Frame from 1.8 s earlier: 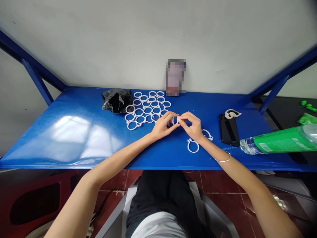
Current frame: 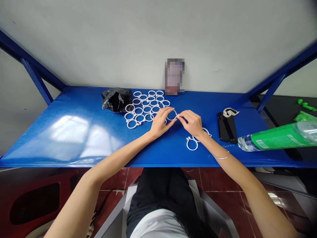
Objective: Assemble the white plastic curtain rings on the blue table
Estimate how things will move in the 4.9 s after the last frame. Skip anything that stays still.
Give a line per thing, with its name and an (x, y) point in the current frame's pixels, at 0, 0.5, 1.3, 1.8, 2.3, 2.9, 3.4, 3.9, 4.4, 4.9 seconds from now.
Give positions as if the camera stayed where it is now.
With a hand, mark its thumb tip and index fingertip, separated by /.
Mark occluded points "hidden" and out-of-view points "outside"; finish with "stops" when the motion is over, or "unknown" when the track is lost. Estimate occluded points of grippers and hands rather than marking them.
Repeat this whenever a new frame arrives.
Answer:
white plastic curtain ring: (172, 115) (172, 115) (172, 116) (172, 116) (172, 115) (176, 115) (173, 115) (178, 118) (178, 123) (177, 124)
left hand: (175, 118)/(175, 109) (177, 119)/(175, 109) (177, 120)/(177, 111) (177, 120)/(176, 111) (177, 120)/(175, 109) (174, 116)/(174, 115) (172, 112)/(172, 116) (179, 120)/(177, 121) (179, 122)/(178, 127) (178, 122)/(175, 128)
right hand: (177, 117)/(177, 118) (178, 117)/(178, 119) (178, 117)/(178, 121) (178, 117)/(177, 120) (178, 117)/(176, 117) (182, 113)/(180, 117) (177, 117)/(176, 117) (182, 113)/(178, 120) (181, 119)/(179, 125) (178, 122)/(176, 128)

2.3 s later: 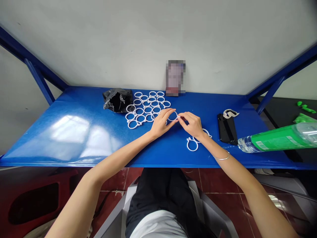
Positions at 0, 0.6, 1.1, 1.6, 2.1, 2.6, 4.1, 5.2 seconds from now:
white plastic curtain ring: (173, 116) (177, 116) (173, 116) (178, 118) (178, 124) (178, 125) (178, 126) (179, 114)
left hand: (177, 120)/(176, 110) (174, 117)/(174, 116) (173, 113)/(172, 117) (180, 120)/(178, 122) (180, 122)/(178, 128) (178, 123)/(175, 129) (179, 127)/(175, 130) (176, 117)/(175, 119)
right hand: (179, 117)/(177, 118) (183, 114)/(181, 118) (177, 118)/(176, 118) (183, 113)/(179, 120) (181, 120)/(179, 126) (179, 123)/(176, 129) (177, 127)/(180, 128) (179, 121)/(175, 120)

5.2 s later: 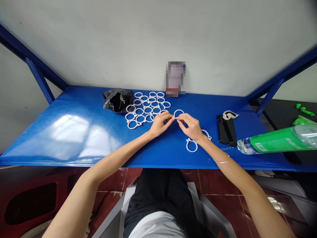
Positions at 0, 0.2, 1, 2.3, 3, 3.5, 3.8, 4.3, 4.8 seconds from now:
white plastic curtain ring: (179, 115) (178, 115) (179, 116) (173, 116) (173, 111) stops
white plastic curtain ring: (205, 134) (205, 134) (205, 134) (205, 134) (206, 135) (199, 126) (184, 125) (169, 125) (170, 125)
left hand: (176, 118)/(174, 120) (174, 118)/(174, 119) (173, 119)/(174, 118) (170, 117)/(169, 119) (171, 110)/(170, 114) (169, 114)/(168, 112) (178, 125)/(182, 118) (169, 117)/(171, 120) (170, 119)/(173, 119)
right hand: (178, 121)/(174, 120) (180, 120)/(177, 111) (178, 120)/(176, 110) (188, 115)/(185, 113) (201, 132)/(202, 129) (198, 122)/(200, 122) (181, 119)/(186, 119) (175, 123)/(174, 120) (175, 123)/(174, 121)

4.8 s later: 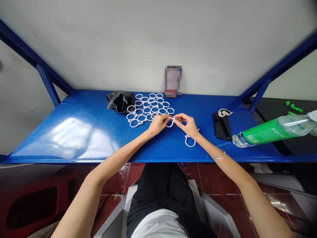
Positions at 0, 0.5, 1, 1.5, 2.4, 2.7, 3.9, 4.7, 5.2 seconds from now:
left hand: (169, 118)/(172, 118) (176, 123)/(174, 114) (176, 119)/(176, 124) (175, 116)/(175, 127) (174, 114)/(175, 119) (178, 124)/(176, 112) (176, 123)/(174, 113) (176, 124)/(174, 113) (176, 123)/(175, 111)

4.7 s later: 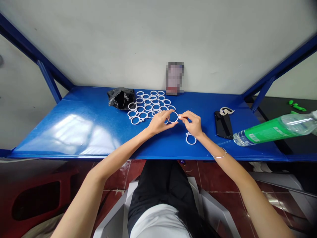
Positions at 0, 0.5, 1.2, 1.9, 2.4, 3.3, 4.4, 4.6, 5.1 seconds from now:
left hand: (177, 122)/(175, 111) (177, 121)/(177, 109) (179, 124)/(180, 114) (179, 124)/(180, 114) (175, 118)/(178, 116) (176, 120)/(177, 118) stops
right hand: (180, 117)/(178, 119) (180, 116)/(178, 118) (175, 121)/(175, 118) (177, 119)/(177, 118) stops

